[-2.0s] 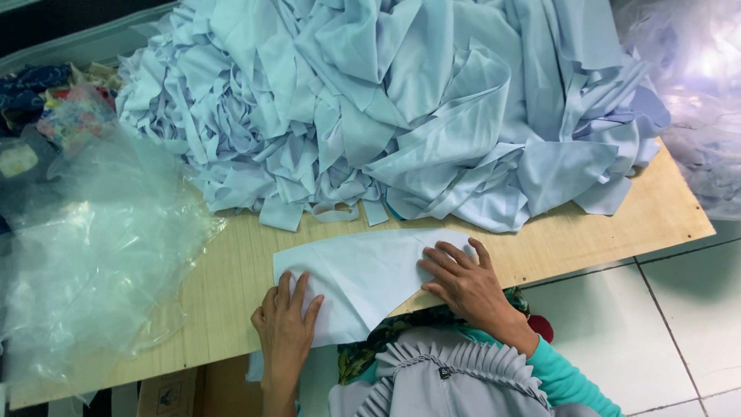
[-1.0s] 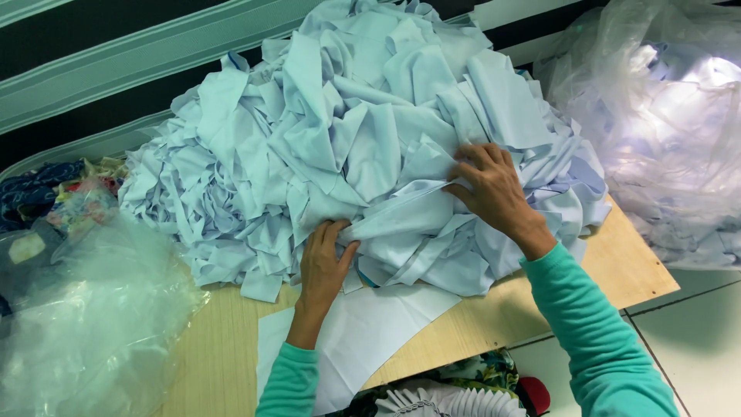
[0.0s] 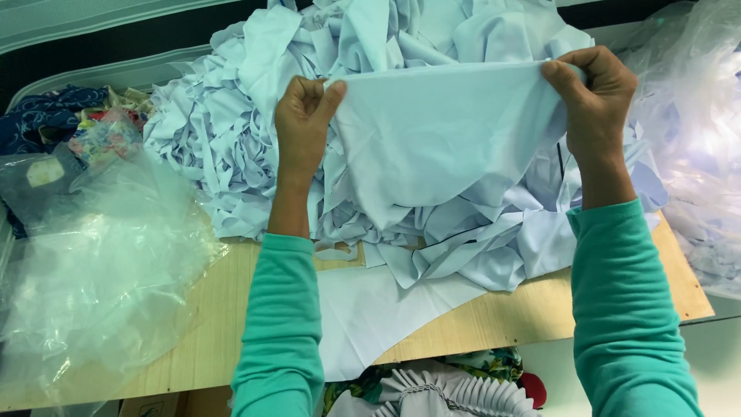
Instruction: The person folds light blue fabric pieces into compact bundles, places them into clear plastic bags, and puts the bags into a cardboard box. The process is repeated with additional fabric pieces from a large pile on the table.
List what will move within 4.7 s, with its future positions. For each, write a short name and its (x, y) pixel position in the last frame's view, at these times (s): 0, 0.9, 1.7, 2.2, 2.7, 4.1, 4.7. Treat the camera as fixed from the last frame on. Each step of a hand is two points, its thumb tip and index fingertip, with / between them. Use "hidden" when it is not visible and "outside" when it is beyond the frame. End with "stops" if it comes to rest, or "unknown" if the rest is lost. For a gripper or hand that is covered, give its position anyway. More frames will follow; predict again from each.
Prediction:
light blue curved fabric panel: (370, 310) (370, 310) (370, 310) (370, 310) (349, 322) (534, 135) (534, 135)
large light blue fabric piece: (440, 133) (390, 182) (348, 264) (298, 260) (297, 255) (364, 268) (347, 258)
left hand: (340, 85)/(323, 102) (295, 153)/(293, 149) (326, 284)/(325, 268) (266, 249)/(263, 242) (262, 242)/(259, 237) (318, 299)/(304, 249) (226, 260)/(227, 251)
right hand: (545, 63)/(559, 73) (459, 154)/(463, 140) (367, 300)/(356, 278) (418, 288)/(413, 289) (372, 317)/(379, 317) (410, 256)/(402, 242) (437, 230)/(422, 214)

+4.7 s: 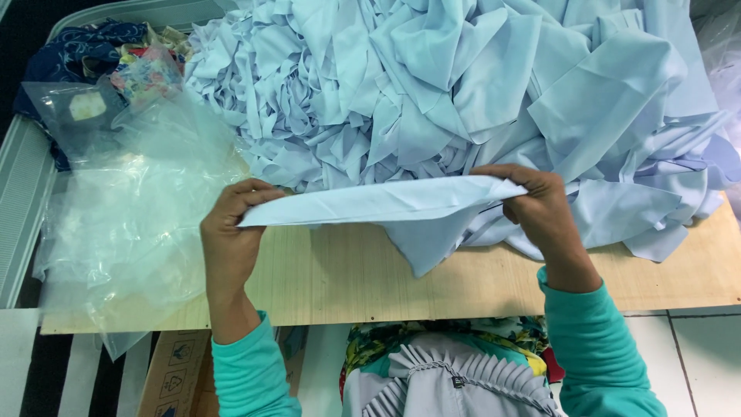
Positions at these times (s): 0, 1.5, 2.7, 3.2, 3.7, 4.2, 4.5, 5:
large light blue fabric piece: (399, 211) (383, 257) (382, 268) (383, 267) (388, 266) (383, 265) stops
left hand: (275, 204)/(278, 194) (289, 298)/(296, 294) (288, 260)/(286, 259) (290, 254)/(282, 256) (326, 271)/(321, 262) (462, 296)/(457, 280) (468, 295)/(458, 280) (438, 263)/(436, 258)
right hand: (492, 191)/(478, 173) (488, 276)/(476, 270) (464, 237)/(478, 257) (462, 236)/(477, 254) (461, 238)/(475, 253) (462, 235)/(476, 233) (466, 235)/(474, 227) (461, 255)/(454, 250)

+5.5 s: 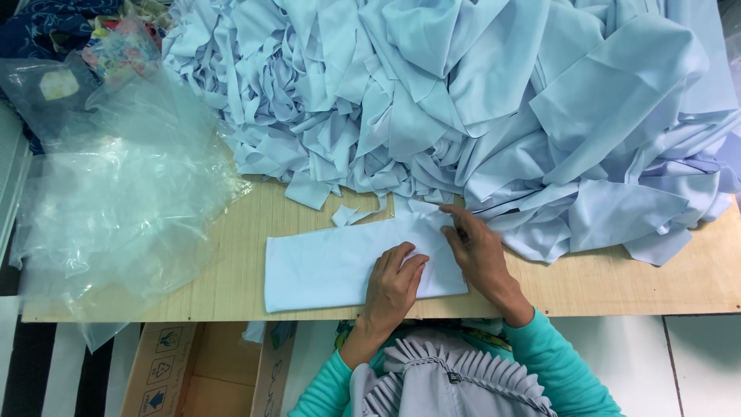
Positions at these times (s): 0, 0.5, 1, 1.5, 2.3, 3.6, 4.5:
left hand: (421, 264)/(424, 257) (428, 264)/(426, 251) (427, 262)/(416, 241) (427, 263)/(415, 241) (436, 261)/(426, 231) (435, 262)/(422, 229) (278, 275)/(261, 274)
right hand: (449, 230)/(444, 208) (441, 241)/(436, 222) (451, 240)/(439, 220) (448, 238)/(438, 231) (450, 221)/(448, 203) (441, 249)/(430, 233) (418, 260)/(419, 231)

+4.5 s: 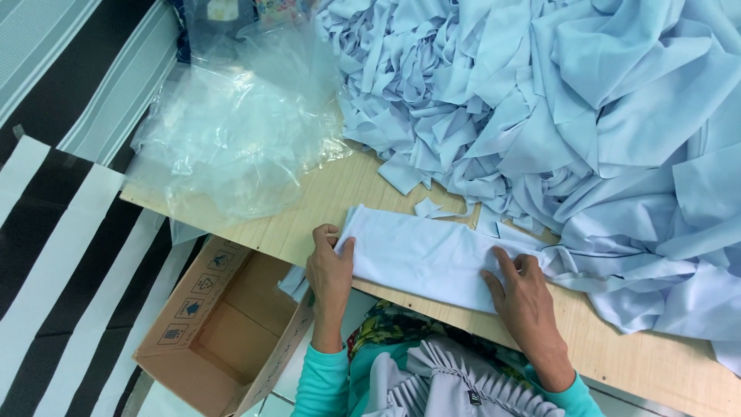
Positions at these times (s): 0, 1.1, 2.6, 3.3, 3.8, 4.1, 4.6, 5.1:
large light blue fabric piece: (426, 257) (434, 258) (419, 256) (415, 250) (427, 263) (427, 275) (426, 284) (428, 276)
left hand: (351, 240)/(336, 233) (364, 261)/(361, 244) (340, 226)/(339, 220) (339, 273)/(346, 274) (322, 294)/(326, 296) (313, 305)/(319, 305) (315, 301)/(318, 302) (330, 268)/(331, 269)
right hand: (487, 276)/(498, 248) (488, 278)/(497, 250) (497, 268)/(500, 245) (413, 272)/(398, 238) (477, 308)/(479, 299) (475, 353)/(466, 327) (483, 373)/(474, 364) (501, 302)/(493, 284)

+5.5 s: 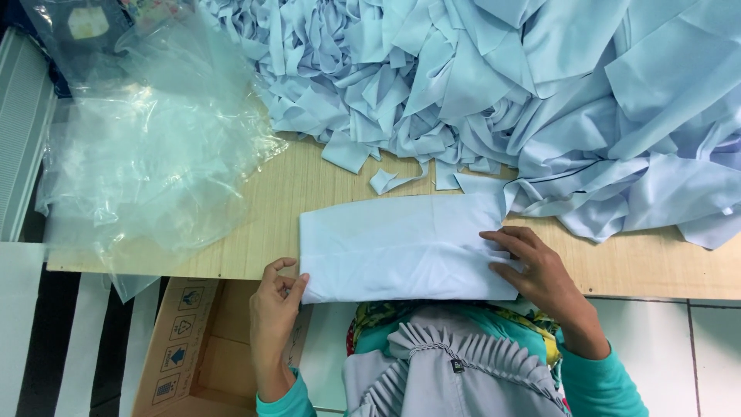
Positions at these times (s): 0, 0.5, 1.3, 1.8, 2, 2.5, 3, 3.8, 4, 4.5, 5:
large light blue fabric piece: (403, 249) (405, 248) (398, 235) (397, 253) (395, 253) (402, 252) (402, 252) (391, 255) (388, 255) (395, 254) (402, 254)
left hand: (305, 276)/(295, 264) (317, 242)/(305, 242) (305, 219)/(306, 212) (295, 230)/(303, 233) (277, 227)/(296, 225) (441, 264)/(438, 230) (441, 267)/(440, 231) (293, 248)/(300, 235) (294, 249)/(300, 238) (291, 245)/(304, 234) (305, 248)/(311, 232)
right hand: (495, 266)/(483, 236) (471, 208)/(469, 200) (475, 211)/(463, 197) (486, 253)/(471, 249) (486, 258)/(470, 252) (523, 246)/(517, 236) (480, 246)/(476, 236) (464, 249)/(456, 232) (465, 249)/(456, 231) (478, 244)/(468, 227) (485, 238)/(471, 223)

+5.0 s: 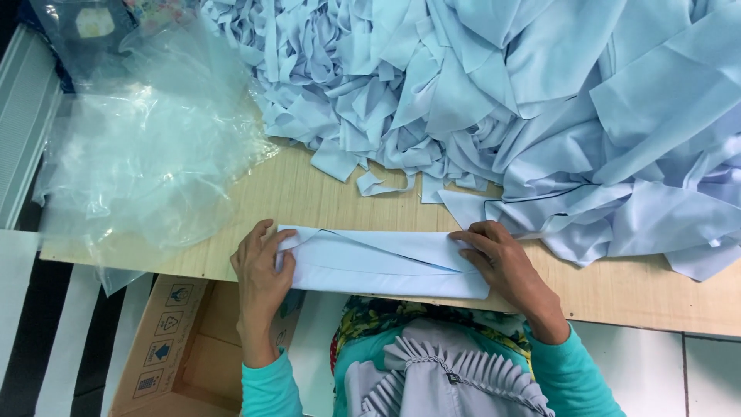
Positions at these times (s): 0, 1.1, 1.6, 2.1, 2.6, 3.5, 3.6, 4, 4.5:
large light blue fabric piece: (382, 262) (381, 261) (381, 263) (370, 261) (364, 259) stops
left hand: (288, 251)/(294, 235) (446, 273)/(445, 256) (446, 276)/(446, 257) (440, 275)/(444, 262) (436, 285)/(430, 267) (423, 267)/(431, 250) (427, 269)/(431, 248) stops
right hand: (466, 251)/(454, 236) (469, 253)/(473, 237) (464, 250)/(462, 236) (449, 247)/(450, 207) (443, 247)/(445, 205) (437, 290)/(432, 237) (437, 288)/(432, 236) (452, 274)/(445, 238) (436, 267)/(446, 266)

